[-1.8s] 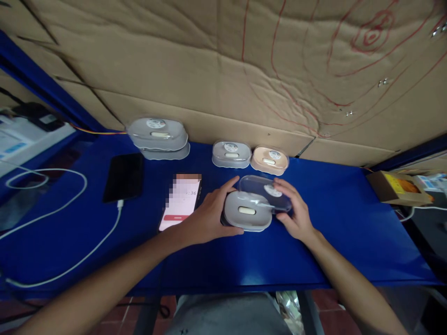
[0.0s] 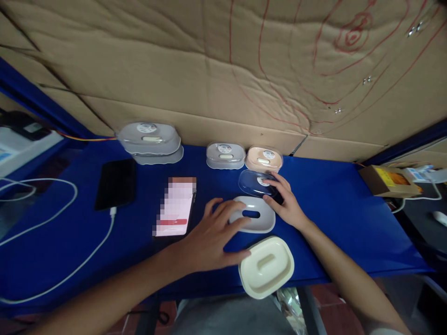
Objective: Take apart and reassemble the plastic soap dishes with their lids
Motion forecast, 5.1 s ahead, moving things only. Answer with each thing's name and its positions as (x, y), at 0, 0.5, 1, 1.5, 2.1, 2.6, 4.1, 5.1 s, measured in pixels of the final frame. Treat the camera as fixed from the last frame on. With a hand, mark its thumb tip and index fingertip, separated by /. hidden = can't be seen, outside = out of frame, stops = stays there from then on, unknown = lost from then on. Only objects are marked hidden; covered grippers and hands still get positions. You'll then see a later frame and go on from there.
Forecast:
gray slotted soap dish insert: (253, 215) (248, 211) (247, 206) (243, 221) (246, 219) (239, 209) stops
clear soap dish lid with sticker: (258, 183) (257, 182) (257, 182) (257, 182) (259, 184) (240, 204) stops
cream soap dish base: (266, 267) (260, 256) (259, 248) (252, 234) (244, 219) (239, 209) stops
left hand: (247, 252)/(251, 225) (245, 265)/(251, 252) (243, 266)/(241, 258) (236, 242)/(250, 221) (237, 242)/(242, 197) (235, 230)/(230, 180) (237, 227)/(238, 185) (242, 228)/(238, 185)
right hand: (264, 197)/(263, 182) (260, 216)/(255, 210) (257, 227)/(251, 220) (253, 238)/(244, 232) (267, 198)/(263, 182) (258, 220)/(248, 208) (258, 222)/(243, 217) (252, 227)/(242, 211)

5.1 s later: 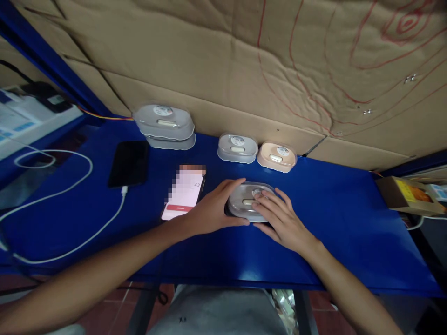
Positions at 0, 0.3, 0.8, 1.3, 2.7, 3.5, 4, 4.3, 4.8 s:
gray slotted soap dish insert: (249, 204) (253, 216) (257, 225) (255, 237) (260, 215) (259, 211) (262, 210) (279, 191) (314, 170)
clear soap dish lid with sticker: (251, 199) (254, 205) (257, 213) (261, 224) (262, 203) (262, 199) (262, 201) (281, 186) (316, 166)
cream soap dish base: (249, 203) hidden hidden hidden (261, 227) (262, 223) hidden hidden hidden
gray slotted soap dish insert: (237, 150) (237, 150) (237, 150) (237, 150) (237, 150) (237, 150) (237, 150) (237, 150) (241, 161)
clear soap dish lid with sticker: (237, 145) (237, 145) (237, 145) (237, 145) (237, 145) (237, 145) (237, 145) (237, 145) (242, 155)
left hand: (247, 223)/(248, 179) (249, 247)/(255, 188) (237, 225)/(255, 202) (241, 225)/(248, 213) (246, 217)/(253, 183) (241, 212)/(257, 190) (241, 216)/(256, 198) (243, 198)/(249, 171) (236, 171)/(238, 156)
right hand: (258, 224)/(250, 206) (263, 225)/(260, 201) (265, 234)/(264, 206) (269, 266)/(256, 213) (275, 207)/(262, 198) (275, 208)/(264, 196) (270, 229)/(266, 197) (287, 206)/(283, 195) (320, 179)/(321, 167)

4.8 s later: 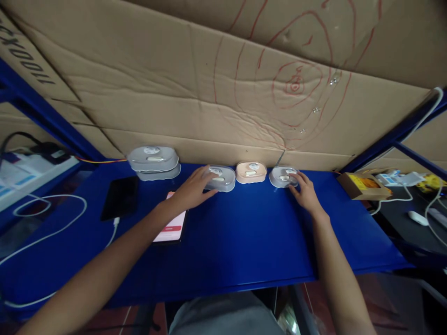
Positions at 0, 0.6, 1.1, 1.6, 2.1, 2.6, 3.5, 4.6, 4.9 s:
gray slotted soap dish insert: (284, 178) (255, 175) stops
clear soap dish lid with sticker: (284, 174) (256, 171) stops
gray slotted soap dish insert: (220, 180) (235, 213) (232, 219) (229, 225) (234, 215) (240, 211) (229, 220) (214, 203) (223, 214)
clear soap dish lid with sticker: (220, 175) (234, 209) (233, 212) (241, 194) (243, 191) (243, 191) (243, 191) (244, 191) (236, 199)
cream soap dish base: hidden hidden (233, 220) (229, 225) (223, 234) (203, 236) (213, 228) (214, 202) (223, 214)
left hand: (217, 189)/(218, 176) (224, 229)/(230, 198) (225, 244)/(227, 197) (217, 248)/(227, 201) (224, 250)/(226, 196) (188, 257)/(211, 205) (216, 220)/(220, 199) (203, 193)/(205, 191) (212, 198)/(216, 198)
right hand: (290, 185)/(289, 174) (248, 214)/(246, 190) (243, 233)/(236, 207) (250, 209)/(244, 196) (240, 235)/(238, 220) (243, 233)/(242, 218) (236, 242)/(232, 223) (248, 206)/(246, 190) (245, 213)/(240, 198)

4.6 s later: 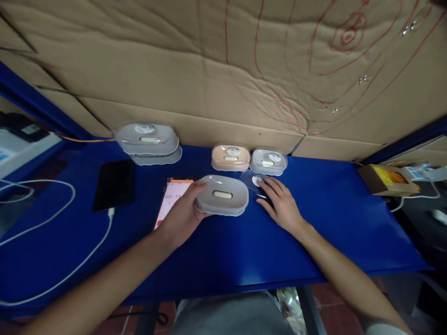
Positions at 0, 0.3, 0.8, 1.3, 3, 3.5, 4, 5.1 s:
gray slotted soap dish insert: (222, 196) (234, 210) (232, 207) (233, 208) (310, 169) (281, 162) stops
clear soap dish lid with sticker: (256, 182) (249, 193) (233, 204) (234, 202) (311, 165) (282, 159) stops
cream soap dish base: (222, 195) (233, 209) (234, 208) (234, 207) hidden hidden hidden hidden
peach slotted soap dish insert: (230, 159) (230, 159) (230, 159) (230, 159) (235, 202) (239, 212) (244, 218) (246, 211)
clear soap dish lid with sticker: (231, 154) (231, 154) (231, 154) (231, 154) (237, 199) (240, 210) (245, 212) (256, 181)
cream soap dish base: hidden hidden hidden hidden hidden hidden (241, 218) (237, 233)
left hand: (209, 184)/(212, 182) (220, 191)/(224, 190) (221, 193)/(224, 185) (222, 191)/(223, 188) (231, 215)/(243, 196) (231, 235)/(242, 205) (233, 243)/(238, 195) (239, 251)/(236, 189)
right hand: (259, 199)/(257, 181) (258, 208)/(252, 192) (246, 228)/(240, 208) (243, 237)/(241, 201) (321, 178)/(325, 162) (300, 177)/(304, 163) (250, 247)/(243, 205) (253, 236)/(250, 217)

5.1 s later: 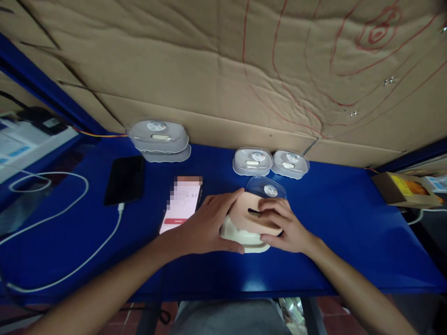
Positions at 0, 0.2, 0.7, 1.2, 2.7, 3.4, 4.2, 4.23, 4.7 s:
peach slotted soap dish insert: (254, 215) (261, 208) (263, 204) (247, 208) (241, 210) (241, 211) (243, 210) (243, 210) (264, 203)
clear soap dish lid with sticker: (267, 189) (267, 189) (267, 189) (267, 189) (243, 206) (242, 208) (243, 206) (243, 206) (264, 198)
cream soap dish base: (244, 237) (242, 230) (227, 235) (222, 216) (243, 209) (245, 207) (245, 206) (245, 206) (266, 202)
left hand: (246, 256)/(244, 191) (237, 247)/(239, 209) (235, 223)/(234, 220) (227, 190)/(230, 189) (228, 193)/(251, 194) (226, 195)/(242, 189) (228, 192)/(244, 187) (229, 192)/(245, 189) (238, 207)/(239, 198)
right hand: (260, 241)/(257, 221) (265, 227)/(266, 215) (268, 230)/(267, 210) (253, 233)/(250, 207) (255, 230)/(252, 205) (257, 227)/(253, 209) (253, 226)/(252, 203) (254, 225)/(253, 203) (277, 218)/(269, 197)

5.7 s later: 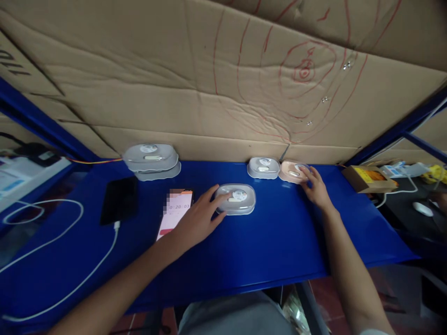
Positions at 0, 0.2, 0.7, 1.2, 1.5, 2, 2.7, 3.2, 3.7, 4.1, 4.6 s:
gray slotted soap dish insert: (236, 200) (236, 208) (235, 216) (235, 228) (234, 219) (243, 210) (240, 212) (234, 214) (231, 211) (230, 210) (221, 207)
clear soap dish lid with sticker: (236, 196) (236, 204) (235, 209) (243, 192) (244, 186) stops
cream soap dish base: hidden hidden (236, 217) (237, 231) (237, 239) (231, 247) (227, 237) (227, 221) (231, 215) (232, 212) (223, 207)
peach slotted soap dish insert: (294, 173) (276, 173) (266, 172) stops
clear soap dish lid with sticker: (295, 169) (277, 169) (266, 169) stops
left hand: (225, 212)/(230, 195) (226, 222)/(234, 203) (231, 240)/(234, 211) (225, 256)/(236, 211) (233, 240)/(231, 203) (219, 262)/(223, 226) (217, 214)/(220, 215) (216, 199)/(222, 200) (219, 201)/(231, 202) (220, 204)/(225, 198) (210, 195)/(218, 198)
right hand: (301, 181)/(300, 169) (284, 183)/(289, 166) (249, 234)/(240, 207) (256, 207)/(251, 191) (248, 246)/(241, 224) (251, 234)/(250, 218) (252, 238)/(250, 218) (242, 241)/(238, 219) (243, 235)/(236, 219) (243, 230)/(236, 219) (252, 212)/(249, 190)

